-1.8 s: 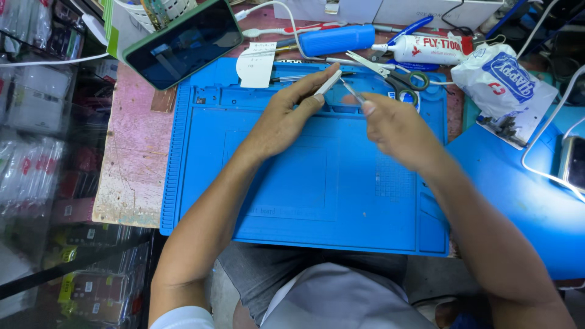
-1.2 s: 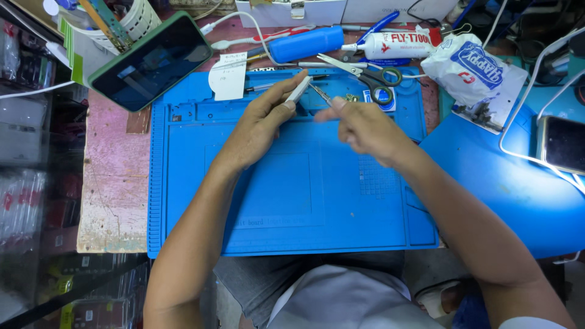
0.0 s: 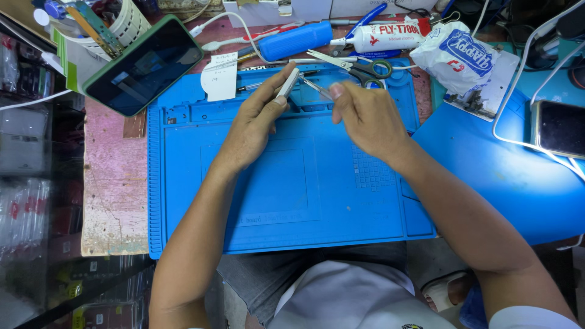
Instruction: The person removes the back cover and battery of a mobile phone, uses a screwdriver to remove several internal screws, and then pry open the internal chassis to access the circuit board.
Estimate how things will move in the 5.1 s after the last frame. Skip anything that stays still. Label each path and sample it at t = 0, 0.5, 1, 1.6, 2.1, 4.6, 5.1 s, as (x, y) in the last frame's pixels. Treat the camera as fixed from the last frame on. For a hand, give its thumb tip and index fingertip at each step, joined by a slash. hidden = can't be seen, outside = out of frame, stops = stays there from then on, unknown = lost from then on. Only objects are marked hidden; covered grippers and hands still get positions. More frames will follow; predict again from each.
white mobile phone: (287, 84) (241, 87) (244, 102) (237, 109) (222, 88) hidden hidden
silver precision screwdriver with red cap: (327, 95) (326, 102) (316, 109) (312, 112) (321, 98) hidden hidden
left hand: (285, 102)/(290, 64) (268, 100)/(245, 49) (259, 113)/(271, 77) (276, 107)/(276, 99) (242, 86)/(235, 56) unknown
right hand: (330, 92)/(331, 86) (319, 111)/(333, 97) (312, 118)/(323, 102) (309, 120)/(321, 106) (321, 106)/(321, 89) unknown

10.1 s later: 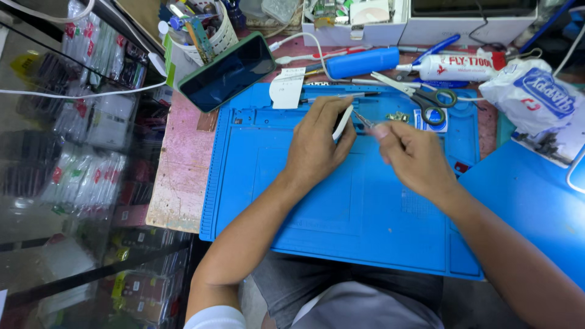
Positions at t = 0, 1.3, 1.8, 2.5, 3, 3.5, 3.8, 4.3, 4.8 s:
white mobile phone: (342, 124) (329, 126) (315, 135) (373, 124) (358, 126) (336, 102) (336, 104) (337, 106) (344, 117)
silver precision screwdriver with red cap: (375, 129) (378, 138) (390, 140) (431, 107) (420, 98) (406, 106) (399, 112) (391, 103) (391, 121)
left hand: (351, 124)/(350, 96) (329, 134)/(340, 95) (341, 134)/(351, 119) (327, 100)/(347, 93) (332, 102)/(368, 100) (309, 87)/(341, 76) (309, 91)/(342, 80) (310, 94)/(341, 80) (351, 125)/(332, 83)
right hand: (381, 130)/(367, 135) (376, 144)/(388, 134) (383, 144)/(390, 135) (413, 116)/(405, 124) (413, 108)/(396, 105) (404, 114)/(389, 102) (393, 122)/(394, 97) (399, 128)/(392, 99) (353, 164)/(356, 135)

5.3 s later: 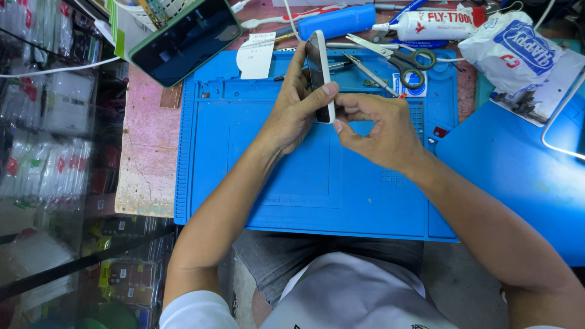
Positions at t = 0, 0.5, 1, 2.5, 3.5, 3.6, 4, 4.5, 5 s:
white mobile phone: (321, 77) (321, 81) (325, 83) (332, 86) (324, 85) (324, 86) (323, 86) (321, 82) (326, 104)
left hand: (333, 87)/(305, 41) (341, 100)/(298, 36) (329, 123)/(301, 44) (338, 129)/(317, 54) (303, 87)/(344, 65) (300, 83)/(341, 65) (298, 83)/(329, 72) (316, 80)/(315, 41) (324, 115)/(305, 64)
right hand: (338, 126)/(335, 98) (340, 127)/(337, 102) (341, 133)/(339, 110) (345, 116)/(342, 108) (329, 117)/(330, 92) (328, 117)/(328, 91) (328, 117)/(326, 93) (324, 125)/(328, 94) (340, 159)/(339, 126)

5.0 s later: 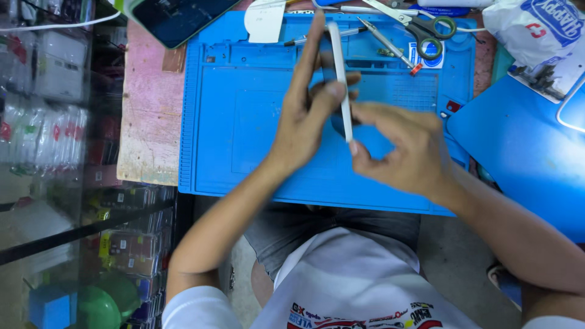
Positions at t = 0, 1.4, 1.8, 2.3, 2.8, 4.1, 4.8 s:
white mobile phone: (338, 82) (355, 161) (355, 160) (339, 155) (337, 156) (323, 154) (309, 176)
left hand: (336, 95)/(314, 32) (357, 206)/(353, 134) (354, 206)/(338, 129) (353, 193)/(311, 126) (350, 198)/(320, 127) (334, 194)/(287, 123) (283, 220)/(306, 143)
right hand: (353, 145)/(353, 110) (363, 201)/(363, 181) (361, 197)/(359, 181) (355, 190)/(351, 174) (351, 182)/(352, 174) (343, 188)/(336, 160) (332, 222)/(337, 192)

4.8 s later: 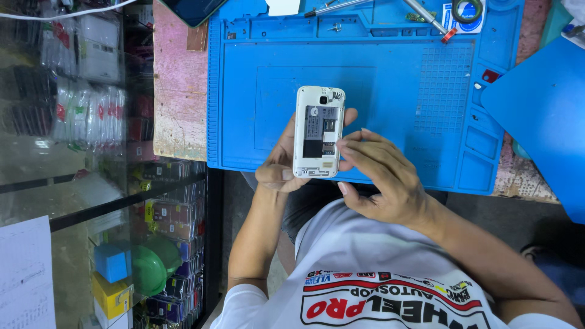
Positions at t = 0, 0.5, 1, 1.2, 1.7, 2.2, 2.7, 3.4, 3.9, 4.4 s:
white mobile phone: (319, 132) (323, 133) (339, 127) (340, 124) (333, 119) (325, 115) (326, 108) (322, 105) (315, 110) (320, 106)
left hand: (292, 175)/(318, 97) (309, 178)/(316, 94) (346, 173)/(314, 90) (349, 171)/(317, 91) (352, 161)/(306, 85) (349, 151)/(301, 91) (349, 144)/(298, 86) (343, 144)/(297, 86) (338, 154)/(295, 83) (340, 150)/(297, 84)
right hand: (341, 178)/(345, 147) (354, 173)/(359, 143) (358, 172)/(351, 139) (356, 168)/(351, 139) (340, 165)/(350, 130) (353, 153)/(345, 125) (348, 143)/(343, 120) (346, 144)/(340, 117) (347, 158)/(337, 122) (349, 150)/(336, 120)

